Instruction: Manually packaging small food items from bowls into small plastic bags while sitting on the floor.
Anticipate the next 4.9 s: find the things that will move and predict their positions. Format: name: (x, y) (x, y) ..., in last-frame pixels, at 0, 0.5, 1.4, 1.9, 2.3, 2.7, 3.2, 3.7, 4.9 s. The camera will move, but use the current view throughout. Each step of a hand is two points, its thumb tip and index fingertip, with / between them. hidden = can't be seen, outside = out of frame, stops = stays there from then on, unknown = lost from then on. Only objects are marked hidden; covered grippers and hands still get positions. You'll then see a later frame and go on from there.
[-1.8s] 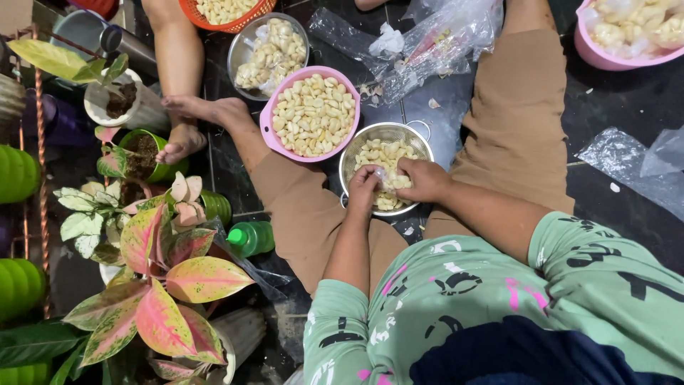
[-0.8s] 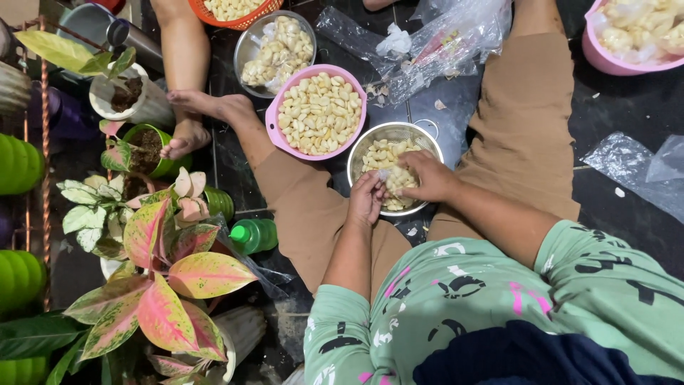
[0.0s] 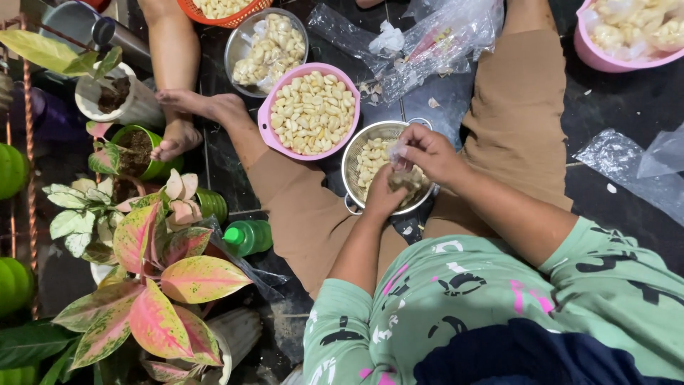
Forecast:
large pink bowl with strainer spout: (311, 111) (311, 111) (311, 111) (311, 111) (311, 111) (311, 111) (311, 111) (311, 111) (547, 103)
light pink basket of bagged garlic: (633, 28) (633, 28) (633, 28) (633, 28) (633, 28) (641, 39) (572, 36) (423, 88) (431, 81)
small clear plastic garlic bag: (404, 174) (400, 191) (412, 200) (390, 164) (400, 161) (398, 159) (397, 168) (413, 182) (413, 182)
left hand: (409, 193)/(402, 166) (405, 186)/(398, 172) (411, 200)/(410, 180) (399, 170)/(384, 158) (403, 176)/(398, 163) (404, 182)/(399, 171) (400, 183)/(397, 174) (382, 181)/(375, 169) (476, 135)/(475, 112)
right hand: (403, 149)/(403, 145) (393, 181)/(392, 166) (400, 175)/(396, 170) (571, 101)/(548, 98) outside (668, 61)/(671, 57) (616, 78)/(619, 58) (476, 88)/(506, 60) (606, 149)/(602, 134)

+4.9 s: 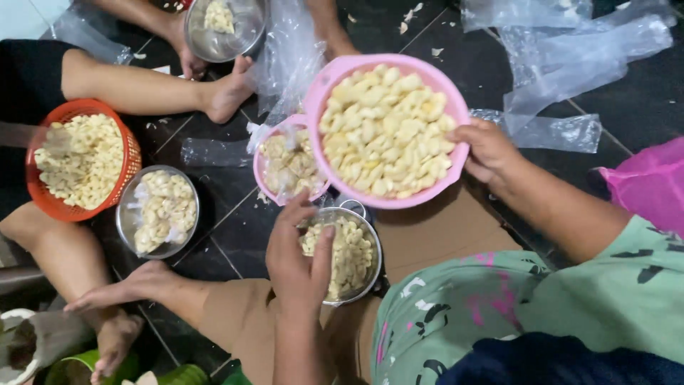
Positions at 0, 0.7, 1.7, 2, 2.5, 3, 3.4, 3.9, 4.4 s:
large pink bowl with strainer spout: (387, 130) (554, 10) (480, 26) stops
coral red basket of bagged garlic: hidden hidden outside outside (352, 42) (228, 229) (236, 245) stops
left hand: (330, 231)/(314, 215) (430, 270)/(424, 273) (290, 283)/(278, 276) (292, 276)/(282, 269) (299, 273)/(282, 259) (300, 266)/(299, 275) (299, 275)/(297, 280) (342, 278)/(333, 276) (360, 278)/(347, 263)
right hand: (453, 140)/(443, 128) (559, 67)/(562, 55) outside (452, 9)/(445, 9) (400, 78)/(399, 79) (280, 219)/(281, 213) (280, 219)/(285, 214) (365, 207)/(362, 206) (351, 219)/(331, 213)

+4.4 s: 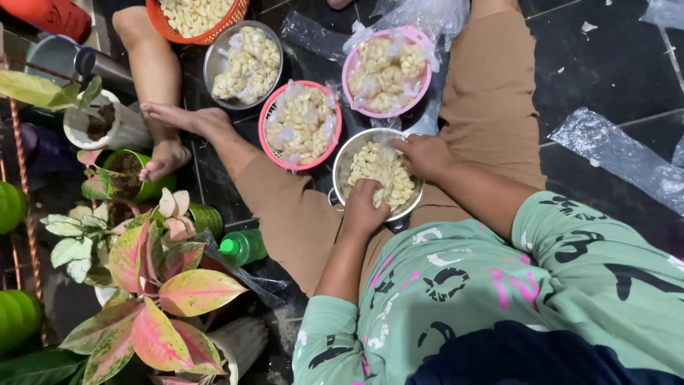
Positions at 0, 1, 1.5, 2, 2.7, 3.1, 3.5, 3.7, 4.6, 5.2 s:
small clear plastic garlic bag: (385, 180) (353, 205) (364, 199) (372, 189) (373, 174) (462, 95) (476, 142) (479, 140) (476, 138) (475, 55)
left hand: (386, 206)/(381, 189) (333, 220)/(324, 205) (366, 207)/(352, 185) (369, 193)/(360, 183) (357, 167)/(360, 165) (383, 173)/(381, 161) (424, 142)/(423, 134) (422, 139)/(412, 137) (439, 145)/(438, 140) (382, 193)/(385, 186)
right hand: (405, 155)/(391, 140) (397, 174)/(398, 168) (392, 205)/(380, 171) (393, 176)/(391, 172) (384, 180)/(377, 124) (478, 83)/(498, 80) (507, 104)/(490, 100) (514, 99)/(501, 97) (507, 97)/(496, 93) (501, 17)/(499, 9)

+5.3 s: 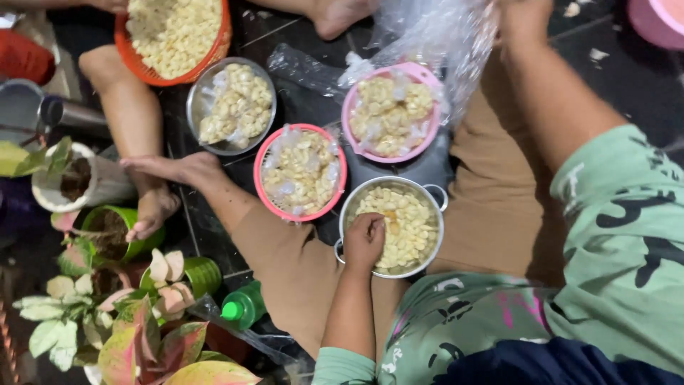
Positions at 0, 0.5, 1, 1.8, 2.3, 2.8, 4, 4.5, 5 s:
small clear plastic garlic bag: hidden (316, 173) (314, 166) (451, 256) (424, 246) (402, 283) (359, 278) (359, 277) (369, 278)
left hand: (380, 228)/(381, 220) (389, 226)/(391, 217) (381, 222)/(380, 213) (351, 262)/(363, 266) (438, 269)/(424, 239) (416, 299)/(390, 268) (362, 291)/(346, 273) (361, 292)/(346, 274) (365, 287)/(358, 275)
right hand: outside (350, 120)/(348, 87) (305, 187)/(301, 176) (451, 250)/(454, 244) (441, 254)/(443, 261) (425, 299)/(398, 276) (399, 247)/(382, 247) (417, 223)/(417, 219) (410, 239)/(403, 234)

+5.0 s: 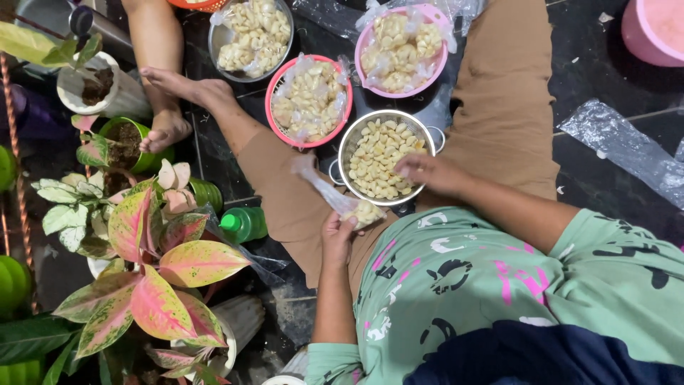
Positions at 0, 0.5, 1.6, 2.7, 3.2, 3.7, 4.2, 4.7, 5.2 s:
small clear plastic garlic bag: (360, 212) (409, 196) (400, 188) (417, 200) (406, 208) (345, 197) (329, 179) (371, 170) (376, 160)
left hand: (356, 217)/(351, 207) (415, 212)/(406, 196) (403, 206)/(394, 189) (424, 220)/(413, 197) (400, 220)/(390, 190) (347, 206)/(330, 189) (333, 193)/(320, 165) (380, 183)/(369, 158) (365, 169)/(353, 155)
right hand: (403, 172)/(398, 169) (402, 169)/(398, 167) (411, 194)/(398, 167) (421, 171)/(403, 176) (484, 108)/(478, 113) (473, 110)/(468, 118) (416, 169)/(411, 148) (377, 168)/(371, 154) (397, 144)/(396, 138)

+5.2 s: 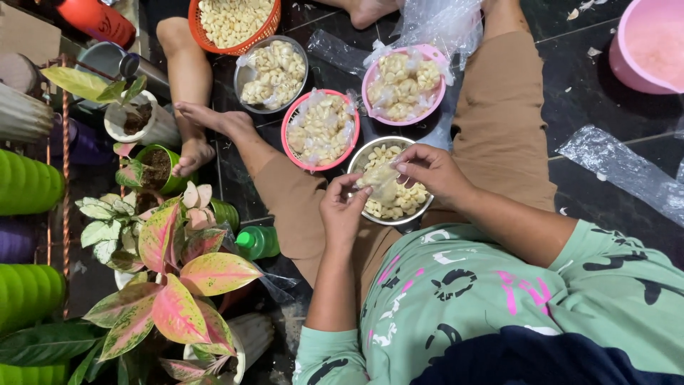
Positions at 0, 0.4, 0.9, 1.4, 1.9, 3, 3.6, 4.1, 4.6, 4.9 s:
small clear plastic garlic bag: (381, 182) (383, 183) (392, 185) (495, 135) (486, 97) hidden hidden hidden hidden hidden
small clear plastic garlic bag: hidden hidden hidden hidden (396, 69) (394, 76) (402, 178) (397, 210) (403, 208) (402, 206)
left hand: (371, 190)/(359, 177) (361, 179)/(364, 177) (374, 182)/(376, 178) (412, 199)/(393, 182) (397, 209)/(399, 205) (353, 173)/(357, 176) (418, 204)/(389, 176) (375, 205)/(385, 206) (346, 208)/(353, 213) (341, 205)/(329, 192)
right hand: (399, 167)/(399, 162) (400, 165)/(400, 160) (399, 183)/(394, 174) (504, 121)/(503, 120) (490, 87)/(491, 83) (403, 92)/(400, 80) (413, 159)/(404, 169) (414, 196)/(405, 189) (400, 224)/(401, 204) (405, 200)/(402, 195)

